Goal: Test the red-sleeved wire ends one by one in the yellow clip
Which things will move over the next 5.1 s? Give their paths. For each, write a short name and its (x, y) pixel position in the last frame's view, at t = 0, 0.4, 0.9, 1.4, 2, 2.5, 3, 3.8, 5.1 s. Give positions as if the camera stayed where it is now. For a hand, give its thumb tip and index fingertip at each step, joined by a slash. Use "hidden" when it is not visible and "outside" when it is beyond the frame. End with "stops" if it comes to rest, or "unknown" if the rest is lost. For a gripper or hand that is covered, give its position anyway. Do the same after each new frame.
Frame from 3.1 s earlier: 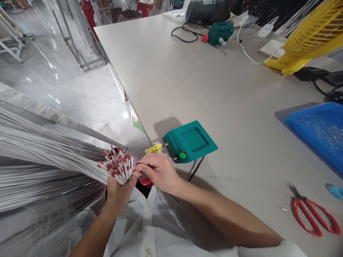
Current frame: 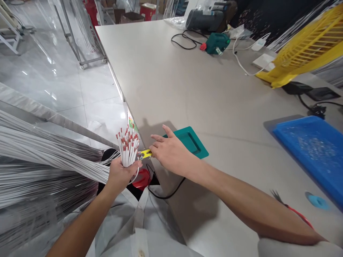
bundle of white wires with red-sleeved ends: (128, 151) (126, 151) (109, 156) (113, 162) (121, 165) (110, 164) (113, 165) (109, 165) (102, 172)
left hand: (142, 161)/(139, 154) (141, 162)/(137, 153) (130, 165)/(127, 164) (130, 175)/(130, 174) (135, 174)/(134, 177) (130, 167)/(130, 163) (130, 168)/(130, 168) (128, 171)/(128, 172) (126, 175)/(127, 176)
right hand: (158, 150)/(154, 157) (153, 159)/(145, 142) (141, 164)/(137, 156) (132, 168)/(129, 171) (133, 163)/(133, 168) (133, 169)/(129, 174) (136, 166)/(129, 166) (139, 163)/(134, 159) (130, 172)/(126, 173)

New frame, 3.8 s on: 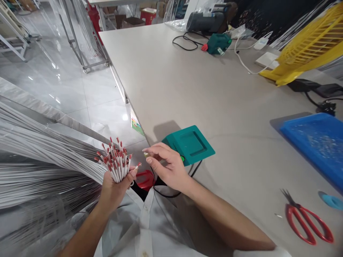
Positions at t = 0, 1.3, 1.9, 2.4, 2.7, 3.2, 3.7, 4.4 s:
bundle of white wires with red-sleeved ends: (116, 163) (110, 170) (107, 167) (124, 171) (118, 178) (123, 169) (126, 150) (134, 152)
left hand: (135, 169)/(136, 171) (134, 174)/(134, 175) (132, 168)/(133, 172) (138, 174)/(139, 174) (137, 180)/(137, 178) (140, 174)/(139, 173) (143, 159)/(141, 150) (147, 160)/(143, 152)
right hand: (147, 161)/(141, 158) (138, 170)/(134, 171) (147, 173)/(145, 174) (144, 171)/(143, 176) (142, 176)/(144, 179) (150, 169)/(147, 169) (160, 149)/(158, 148) (160, 149)/(161, 151)

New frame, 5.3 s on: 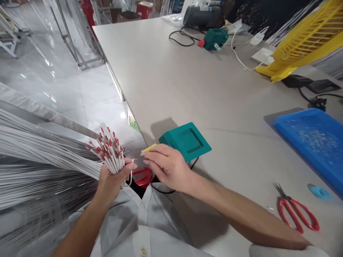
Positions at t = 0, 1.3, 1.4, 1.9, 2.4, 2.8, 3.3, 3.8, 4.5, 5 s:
bundle of white wires with red-sleeved ends: (111, 155) (123, 159) (120, 159) (119, 161) (131, 162) (121, 160) (124, 169) (105, 166) (113, 167) (116, 165)
left hand: (133, 163)/(130, 162) (139, 171)/(139, 171) (138, 170)/(137, 174) (134, 167)/(136, 165) (141, 175)/(141, 180) (135, 170)/(135, 171) (137, 178)/(137, 179) (131, 170)/(131, 168) (135, 166)/(137, 166) (135, 166)/(136, 164)
right hand: (145, 161)/(141, 154) (133, 167)/(132, 169) (135, 166)/(133, 169) (139, 167)/(137, 169) (147, 173)/(140, 176) (151, 167)/(144, 167) (141, 174)/(139, 180) (134, 164)/(132, 165) (135, 161)/(135, 164) (141, 167)/(137, 163)

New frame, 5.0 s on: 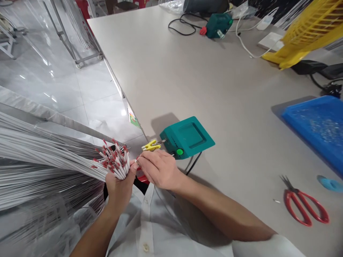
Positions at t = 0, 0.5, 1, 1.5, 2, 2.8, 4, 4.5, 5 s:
bundle of white wires with red-sleeved ends: (116, 163) (118, 162) (115, 162) (113, 159) (117, 160) (119, 167) hidden (122, 162) (126, 151)
left hand: (136, 163)/(137, 161) (138, 165)/(138, 164) (137, 162)/(137, 162) (134, 162)/(136, 161) (137, 164)/(136, 161) (135, 175)/(138, 172) unknown
right hand: (142, 164)/(138, 160) (136, 162)/(135, 160) (138, 159)/(135, 163) (140, 166)/(135, 164) (136, 162)/(134, 162) (140, 171)/(142, 176) (143, 166)/(142, 168) (143, 167)/(141, 169) (159, 144)/(154, 142)

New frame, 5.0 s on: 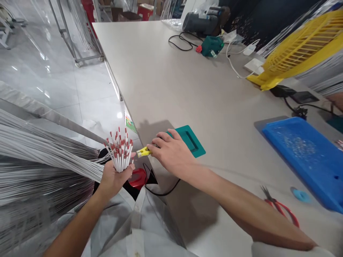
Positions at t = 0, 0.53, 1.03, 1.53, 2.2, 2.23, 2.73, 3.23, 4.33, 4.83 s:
bundle of white wires with red-sleeved ends: (121, 153) (122, 148) (126, 149) (125, 150) hidden hidden hidden (117, 160) (119, 165) (112, 164)
right hand: (154, 149)/(149, 147) (154, 147)/(154, 150) (154, 147)/(154, 150) (150, 156)/(147, 145) (133, 171)/(131, 164) (134, 170)/(131, 165) (137, 180)/(136, 177) (133, 164)/(132, 171) (132, 165)/(131, 166) (139, 162)/(134, 162)

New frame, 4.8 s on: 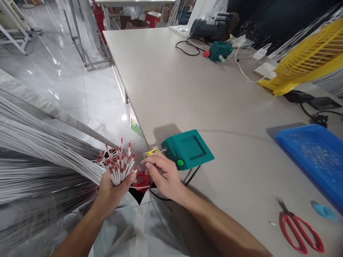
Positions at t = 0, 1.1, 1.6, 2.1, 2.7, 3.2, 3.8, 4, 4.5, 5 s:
bundle of white wires with red-sleeved ends: (119, 166) (117, 166) (117, 163) (123, 163) (121, 160) (127, 151) (132, 150) (132, 152) (126, 153) (114, 158)
left hand: (135, 174)/(135, 174) (135, 173)/(134, 175) (134, 173)/(134, 175) (139, 174)/(134, 183) (139, 169)/(137, 167) (143, 162)/(138, 151) (147, 163)/(144, 155) (146, 164)/(143, 155) (142, 165)/(138, 159) (135, 172)/(133, 170)
right hand: (147, 164)/(141, 165) (139, 172)/(138, 172) (141, 171)/(137, 170) (142, 173)/(143, 174) (155, 165)/(152, 163) (156, 155)/(158, 152) (158, 152)/(160, 153) (156, 156)/(156, 148) (151, 163)/(151, 144) (138, 171)/(135, 170)

